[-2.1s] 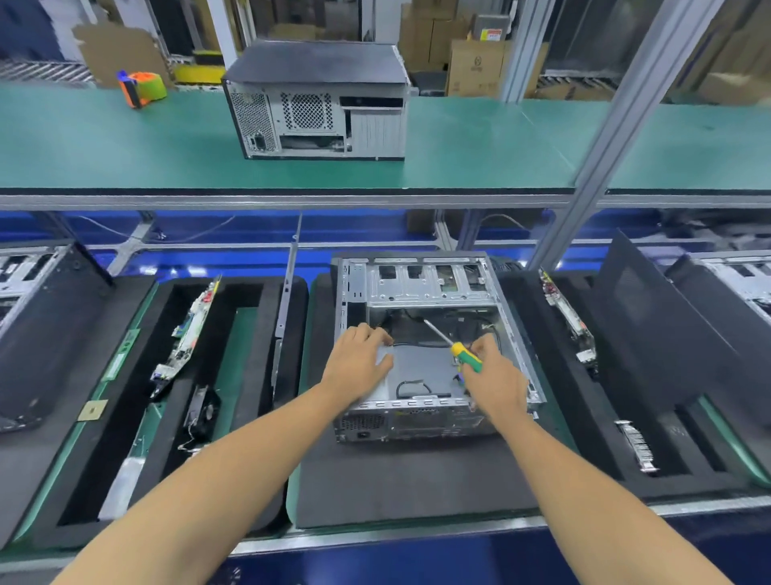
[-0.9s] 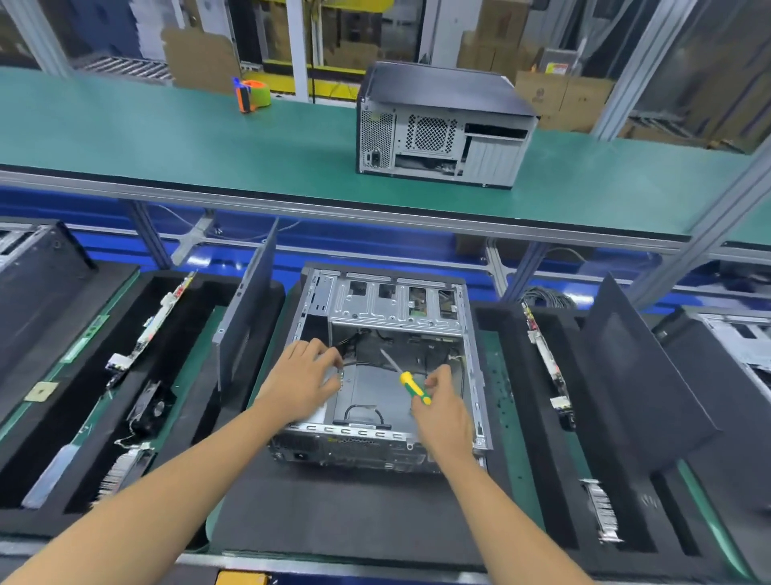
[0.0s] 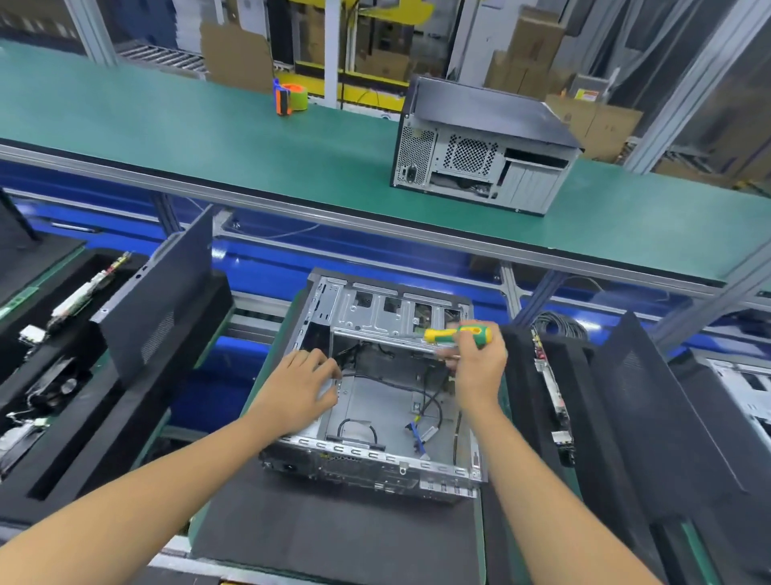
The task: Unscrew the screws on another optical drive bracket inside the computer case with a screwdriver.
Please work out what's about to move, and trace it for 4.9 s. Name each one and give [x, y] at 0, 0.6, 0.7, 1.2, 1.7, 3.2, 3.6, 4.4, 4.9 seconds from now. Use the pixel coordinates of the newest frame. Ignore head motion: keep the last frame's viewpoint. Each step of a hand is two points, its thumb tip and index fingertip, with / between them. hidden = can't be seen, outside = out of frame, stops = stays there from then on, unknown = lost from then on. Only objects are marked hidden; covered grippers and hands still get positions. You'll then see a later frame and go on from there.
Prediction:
green and yellow screwdriver: [441, 337] [436, 291] [435, 292] [430, 287] [433, 283] [427, 281] [429, 286] stops
left hand: [334, 389]/[334, 381] [336, 387]/[337, 377] [336, 386]/[337, 375] [408, 322]/[408, 304] [419, 310]/[418, 314] [423, 309]/[415, 312] [426, 317]/[418, 310] [427, 319]/[411, 316] [427, 319]/[412, 315]
right hand: [459, 332]/[460, 330] [439, 276]/[448, 278] [439, 275]/[448, 278] [427, 274]/[437, 273] [433, 266]/[441, 269] [434, 266]/[425, 271] [428, 263]/[427, 267] [426, 260]/[434, 263] [429, 268]/[437, 268]

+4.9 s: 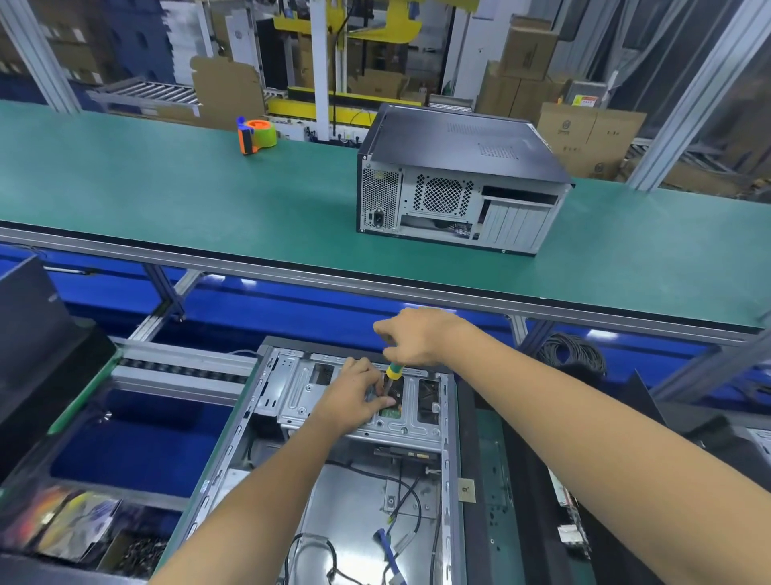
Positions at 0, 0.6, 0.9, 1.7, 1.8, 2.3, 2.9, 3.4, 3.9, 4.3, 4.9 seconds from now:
right hand: [388, 348]/[398, 346] [395, 356]/[397, 350] [391, 350]/[398, 350] [367, 369]/[372, 361] [360, 350]/[378, 353] [386, 341]/[403, 345] [377, 357]/[384, 353] [393, 360]/[385, 359] [391, 357]/[382, 360] [381, 355]/[379, 357] [372, 350]/[387, 344]

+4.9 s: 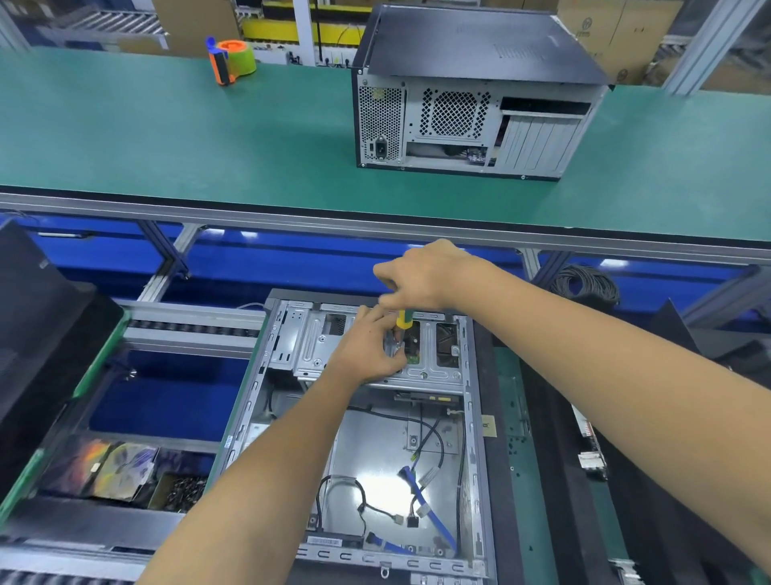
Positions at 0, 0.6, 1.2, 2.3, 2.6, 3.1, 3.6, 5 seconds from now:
right hand: [386, 296]/[401, 289] [410, 294]/[396, 289] [402, 293]/[396, 288] [387, 291]/[392, 284] [389, 297]/[387, 286] [395, 284]/[391, 283] [397, 303]/[385, 277] [388, 295]/[384, 276]

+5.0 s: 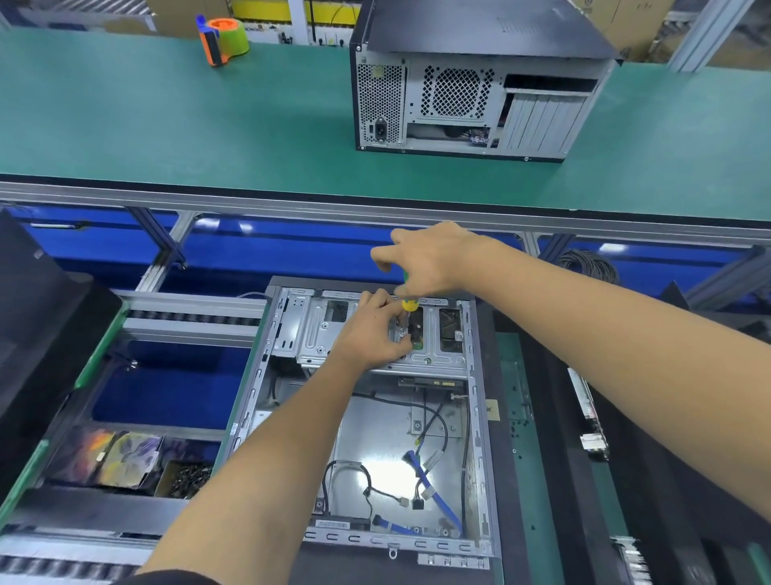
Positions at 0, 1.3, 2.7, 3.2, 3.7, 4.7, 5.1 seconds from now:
green and yellow screwdriver: [410, 304] [415, 303] [416, 303] [410, 303] [414, 298] [413, 291] [413, 285]
left hand: [409, 339]/[402, 329] [408, 293]/[419, 265] [410, 293]/[419, 270] [395, 285]/[413, 270] [410, 292]/[420, 275] [410, 277]/[414, 260] [405, 271]/[417, 255]
right hand: [392, 281]/[387, 261] [401, 273]/[409, 231] [401, 374]/[401, 334] stops

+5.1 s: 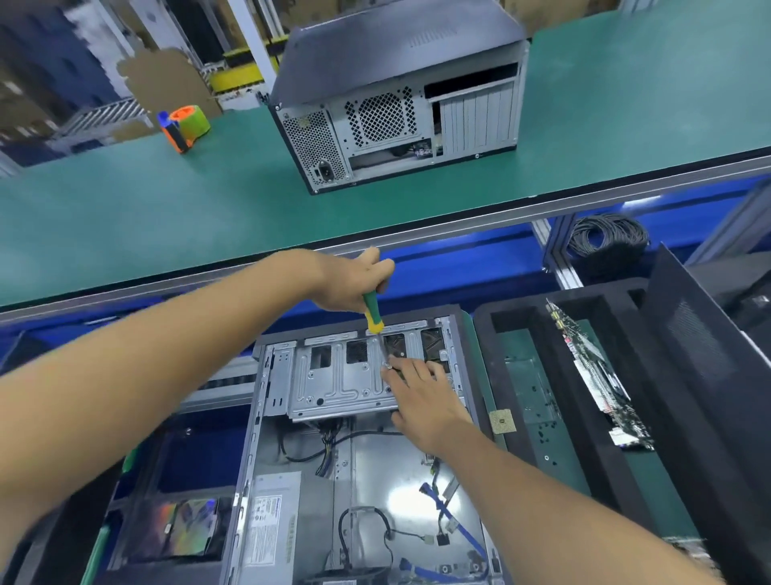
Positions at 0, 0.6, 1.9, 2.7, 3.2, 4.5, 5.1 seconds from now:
green and yellow screwdriver: [375, 321] [380, 328] [371, 331] [359, 326] [370, 348] [415, 378] [414, 378]
left hand: [363, 308]/[371, 290] [395, 318]/[385, 303] [378, 327]/[383, 305] [374, 308]/[352, 302] [384, 363]/[382, 343] [382, 362]/[384, 356] [383, 362]/[381, 356]
right hand: [392, 409]/[384, 366] [393, 408]/[386, 365] [394, 411]/[387, 372] [394, 410]/[386, 371] [394, 392]/[396, 342] [394, 388]/[395, 362] [394, 389]/[396, 367]

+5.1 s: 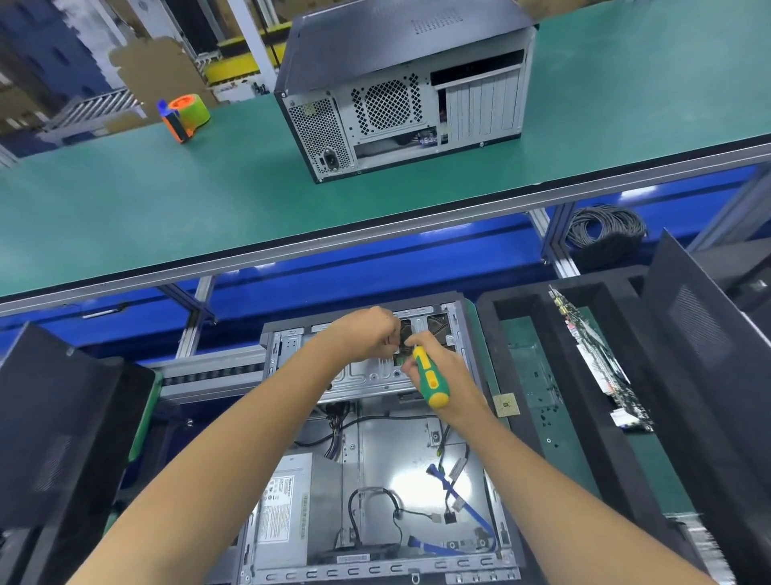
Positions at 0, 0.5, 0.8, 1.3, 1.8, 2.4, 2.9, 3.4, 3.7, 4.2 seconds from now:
green and yellow screwdriver: [423, 361] [422, 362] [423, 362] [423, 363] [423, 362] [435, 342] [394, 297] [391, 294] [387, 294] [384, 295]
right hand: [403, 372]/[405, 351] [402, 373]/[403, 351] [402, 374]/[403, 350] [401, 373]/[403, 351] [402, 371]/[405, 350] [421, 347]/[424, 344] [388, 311]/[397, 330] [385, 310]/[393, 324] [382, 309]/[391, 324] [376, 307]/[387, 320]

